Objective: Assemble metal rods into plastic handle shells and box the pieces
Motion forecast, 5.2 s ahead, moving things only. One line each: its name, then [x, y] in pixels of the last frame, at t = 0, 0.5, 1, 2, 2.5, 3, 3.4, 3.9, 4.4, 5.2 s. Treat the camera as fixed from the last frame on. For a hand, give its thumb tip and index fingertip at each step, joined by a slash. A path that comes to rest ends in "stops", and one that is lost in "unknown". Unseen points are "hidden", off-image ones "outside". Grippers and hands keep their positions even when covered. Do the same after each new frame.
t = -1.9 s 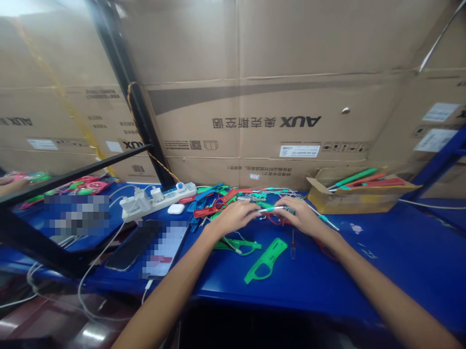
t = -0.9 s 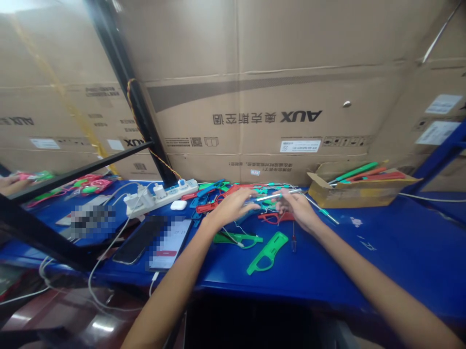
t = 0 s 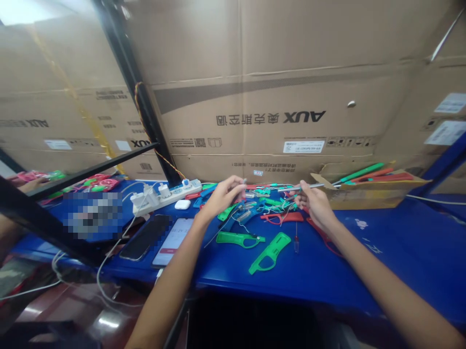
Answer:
silver metal tube with teal tip: [306, 187] [296, 192] [284, 212] [273, 214] [279, 203] [273, 212] [272, 212] [274, 212] [290, 199] [309, 184]
thin metal rod with white wires: [240, 185] [218, 172] [243, 179] [244, 187] [249, 185] [243, 185] [244, 182] [240, 180] [261, 191] [275, 205]
left hand: [247, 186]/[245, 188] [219, 163]/[225, 170] [251, 179]/[248, 177] [250, 179]/[247, 186] [267, 197]/[260, 183] [265, 193]/[262, 194] [263, 192]/[255, 187] [260, 189]/[253, 181] [269, 199]/[267, 195] [276, 212]/[278, 217]
right hand: [299, 182]/[296, 189] [292, 186]/[290, 196] [279, 207]/[280, 214] [274, 206]/[269, 215] [284, 193]/[277, 201] [277, 199]/[272, 208] [266, 209]/[264, 210] [278, 198]/[277, 203] [305, 179]/[298, 190] [320, 172]/[315, 182]

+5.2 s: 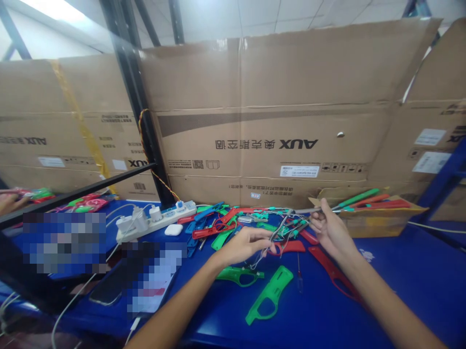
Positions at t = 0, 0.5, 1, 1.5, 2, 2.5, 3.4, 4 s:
silver metal tube with teal tip: [309, 210] [312, 211] [311, 210] [312, 216] [310, 215] [302, 219] [288, 226] [295, 221]
left hand: [277, 243]/[279, 248] [275, 244]/[275, 255] [273, 244]/[275, 254] [267, 246]/[270, 256] [265, 241]/[270, 251] [266, 242]/[273, 247] [277, 243]/[274, 229] [273, 230]/[269, 220]
right hand: [320, 199]/[315, 209] [323, 198]/[319, 208] [325, 197]/[321, 208] [324, 197]/[324, 210] [321, 198]/[323, 211] [312, 205]/[313, 213] [294, 213]/[299, 219] [301, 208]/[306, 217]

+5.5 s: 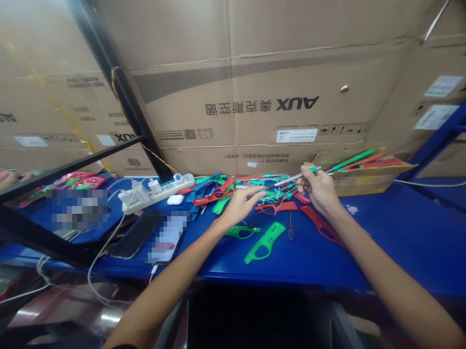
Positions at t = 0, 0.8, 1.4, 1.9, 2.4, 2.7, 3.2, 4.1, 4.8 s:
silver metal tube with teal tip: [294, 177] [285, 181] [292, 178] [286, 181] [287, 182] [288, 182] [288, 182] [285, 181] [285, 184]
thin metal rod with white wires: [269, 187] [260, 189] [265, 187] [261, 189] [263, 191] [263, 189] [263, 190] [259, 189] [262, 194]
left hand: [266, 194]/[269, 190] [264, 191]/[263, 191] [262, 191]/[261, 190] [263, 193]/[263, 189] [267, 193]/[270, 193] [265, 187]/[261, 201] [266, 189]/[265, 196] [263, 186]/[260, 196] [265, 190]/[264, 197]
right hand: [302, 167]/[305, 173] [294, 173]/[295, 178] [296, 171]/[299, 175] [294, 172]/[296, 178] [295, 172]/[297, 179] [295, 172]/[297, 178] [295, 173]/[297, 176] [295, 174]/[294, 177] [291, 178]/[290, 180]

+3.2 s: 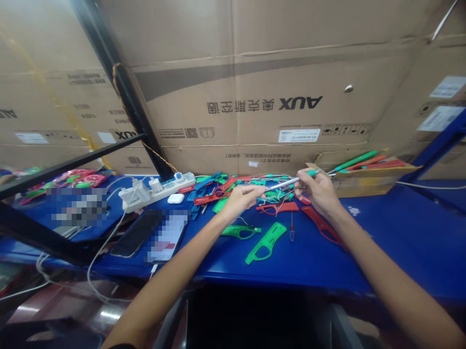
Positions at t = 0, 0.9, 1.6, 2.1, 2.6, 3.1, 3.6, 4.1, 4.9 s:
silver metal tube with teal tip: [291, 182] [287, 181] [287, 184] [288, 183] [284, 188] [286, 197] [273, 206] [258, 218] [223, 233]
thin metal rod with white wires: [265, 190] [261, 189] [263, 194] [265, 193] [264, 199] [274, 224] [300, 251] [285, 228] [255, 239]
left hand: [268, 189]/[267, 196] [265, 186]/[261, 196] [267, 190]/[265, 197] [267, 195]/[271, 198] [267, 197]/[271, 198] [277, 216]/[279, 217] [287, 234]/[293, 230] [270, 219]/[269, 223] [247, 234]/[247, 238]
right hand: [297, 173]/[299, 176] [297, 175]/[296, 178] [293, 178]/[292, 180] [292, 175]/[294, 180] [288, 177]/[293, 186] [282, 181]/[288, 190] [266, 201]/[265, 210] [278, 239]/[269, 231] [277, 248]/[274, 245]

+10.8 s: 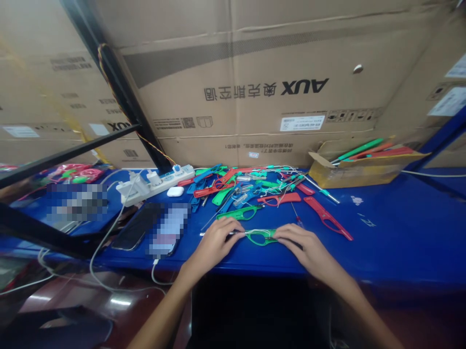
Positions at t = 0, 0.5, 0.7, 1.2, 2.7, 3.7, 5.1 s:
thin metal rod with white wires: [253, 232] [254, 232] [254, 232] [254, 232] [262, 236] [261, 235] [258, 235]
left hand: [245, 234]/[245, 235] [246, 234]/[245, 235] [245, 234]/[244, 235] [245, 233]/[245, 235] [255, 235]/[255, 236] [256, 234]/[257, 236] [248, 234]/[252, 236]
right hand: [279, 238]/[270, 241] [279, 242]/[267, 239] [278, 246]/[266, 239] [278, 247]/[266, 237] [272, 245]/[267, 237] [272, 245]/[267, 237] [287, 252]/[272, 248]

